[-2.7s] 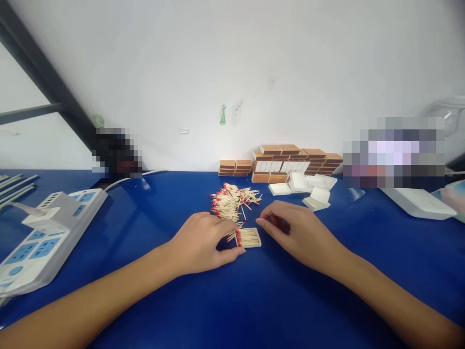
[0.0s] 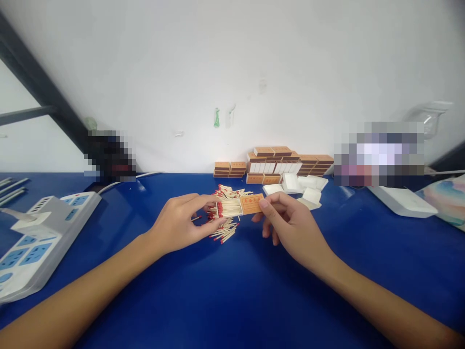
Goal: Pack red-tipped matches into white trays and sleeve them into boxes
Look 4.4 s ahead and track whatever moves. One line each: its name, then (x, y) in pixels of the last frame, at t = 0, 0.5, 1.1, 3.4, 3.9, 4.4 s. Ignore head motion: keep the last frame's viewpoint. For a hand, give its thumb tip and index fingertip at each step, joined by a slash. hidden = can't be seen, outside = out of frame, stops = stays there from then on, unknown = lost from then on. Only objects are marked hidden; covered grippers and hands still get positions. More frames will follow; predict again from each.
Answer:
white tray full of matches: (230, 207) (229, 207) (229, 219) hidden hidden hidden
orange matchbox sleeve: (252, 204) (253, 204) (243, 217) (232, 216) (223, 164) (223, 159)
left hand: (222, 219)/(222, 202) (221, 219)/(221, 204) (230, 234)/(229, 211) (224, 227)/(224, 208) (217, 174)/(215, 165) (219, 166)/(217, 160)
right hand: (261, 200)/(262, 210) (262, 206)/(253, 197) (255, 218)/(240, 199) unknown

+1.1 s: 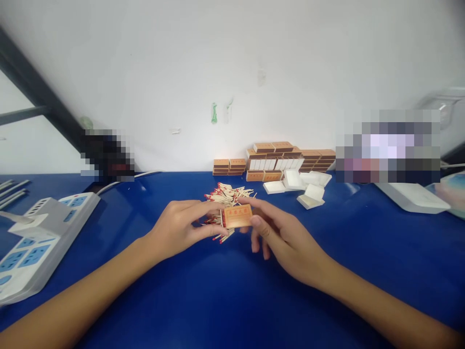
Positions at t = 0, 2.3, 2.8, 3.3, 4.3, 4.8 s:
orange matchbox sleeve: (238, 216) (228, 215) (219, 161) (220, 156) stops
left hand: (226, 234)/(225, 210) (220, 226)/(220, 207) (213, 171)/(211, 162) (216, 162)/(214, 157) (216, 214)/(218, 211) (219, 217)/(220, 214)

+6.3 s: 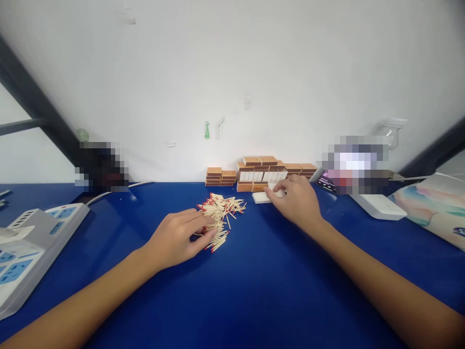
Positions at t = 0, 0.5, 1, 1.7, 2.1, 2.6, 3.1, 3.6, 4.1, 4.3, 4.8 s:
white matchbox tray: (277, 189) (250, 216) (227, 261) (229, 265) (229, 266) (227, 258) (226, 248) (228, 246) (233, 270) (233, 270) (233, 252)
red-tipped match: hidden hidden hidden hidden (240, 211) (245, 216) (237, 224) (233, 246) (233, 278) (233, 277) hidden
left hand: (214, 229)/(217, 226) (218, 240)/(219, 223) (227, 275)/(220, 258) (231, 283)/(217, 261) (231, 284)/(214, 262) (229, 272)/(218, 253) (228, 260)/(219, 246) (230, 259)/(221, 242) (234, 287)/(222, 263) (232, 294)/(220, 265) (225, 264)/(221, 250)
right hand: (269, 189)/(277, 194) (260, 222)/(259, 227) (271, 207)/(271, 212) (288, 167)/(287, 165) (246, 209)/(245, 211) (255, 211)/(257, 216) (249, 220)/(251, 224) (238, 245)/(236, 249) (246, 222)/(241, 223) (241, 217)/(246, 216) (251, 215)/(254, 221)

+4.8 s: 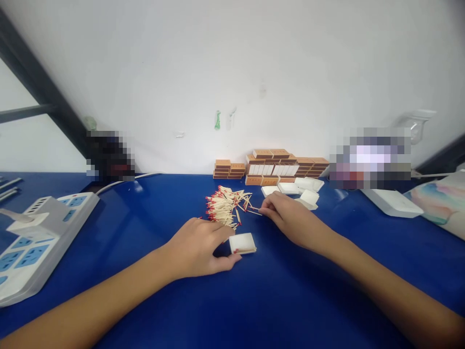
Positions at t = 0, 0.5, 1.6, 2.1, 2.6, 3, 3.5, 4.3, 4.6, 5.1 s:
white matchbox tray: (243, 243) (243, 245) (250, 255) (244, 239) (242, 237) (243, 237) (245, 249) (244, 245) stops
red-tipped match: (254, 212) (244, 248) (251, 256) hidden hidden hidden hidden hidden hidden hidden
red-tipped match: hidden hidden (247, 203) (257, 217) (257, 217) (243, 236) hidden hidden hidden hidden
left hand: (236, 255)/(232, 241) (238, 254)/(234, 240) (246, 269)/(241, 251) (240, 251)/(234, 234) (239, 249)/(233, 231) (240, 249)/(233, 234) (241, 261)/(234, 245) (240, 257)/(233, 242) (239, 257)/(233, 241) (238, 253)/(231, 239)
right hand: (261, 207)/(264, 213) (253, 219)/(256, 221) (253, 203)/(258, 205) (259, 209)/(259, 214) (261, 214)/(265, 219) (247, 232)/(249, 237) (251, 214)/(239, 210) (251, 206)/(256, 205) (249, 203)/(257, 210) (257, 210)/(260, 215)

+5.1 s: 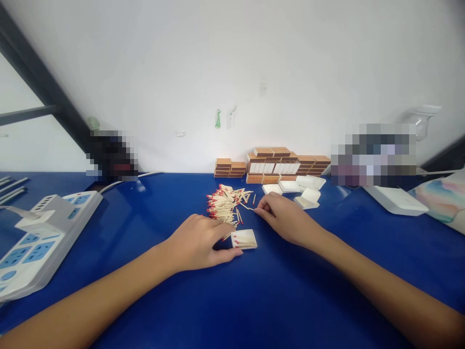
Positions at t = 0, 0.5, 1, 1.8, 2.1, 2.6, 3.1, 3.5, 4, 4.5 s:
white matchbox tray: (244, 239) (241, 229) (243, 232) (241, 223) (240, 224) (246, 245) (246, 243) (243, 231) (238, 219) (239, 220)
red-tipped match: (248, 207) (243, 205) (245, 207) (242, 219) (241, 227) hidden hidden hidden hidden hidden
left hand: (238, 250)/(231, 236) (239, 240)/(232, 225) (240, 244)/(233, 229) (240, 235)/(235, 219) (239, 235)/(234, 220) (243, 258)/(235, 240) (244, 256)/(235, 238) (240, 242)/(231, 227) (236, 227)/(230, 214) (236, 230)/(231, 214)
right hand: (258, 208)/(260, 213) (252, 213)/(248, 212) (253, 212)/(249, 216) (245, 216)/(241, 218) (244, 216)/(241, 221) (250, 214)/(237, 204) (243, 207)/(247, 211) (256, 201)/(256, 206) (253, 205)/(254, 210) (250, 212)/(251, 216)

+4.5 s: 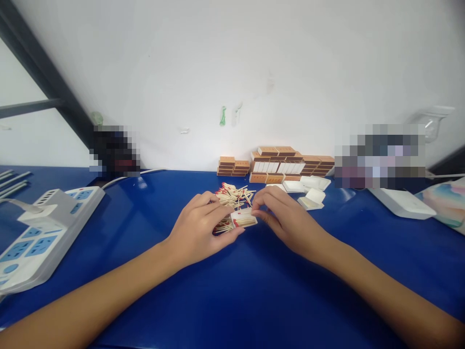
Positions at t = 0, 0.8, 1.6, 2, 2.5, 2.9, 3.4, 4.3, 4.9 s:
white matchbox tray: (244, 218) (251, 238) (246, 227) (244, 219) (243, 218) (249, 233) (248, 239) (245, 230) (247, 229)
red-tipped match: hidden (246, 193) (253, 196) (249, 202) (243, 215) hidden hidden hidden hidden
red-tipped match: hidden hidden hidden hidden hidden (253, 202) (255, 204) (246, 229) (246, 229)
left hand: (241, 228)/(236, 212) (251, 251)/(244, 234) (246, 237)/(238, 223) (242, 229)/(235, 215) (243, 226)/(238, 210) (248, 243)/(242, 229) (247, 251)/(241, 234) (247, 240)/(241, 227) (247, 239)/(241, 221)
right hand: (256, 210)/(256, 215) (258, 196)/(244, 196) (260, 196)/(259, 199) (257, 203)/(251, 199) (247, 213)/(246, 213) (261, 199)/(259, 200) (258, 202)/(261, 205) (251, 228)/(254, 233) (255, 223)/(254, 228)

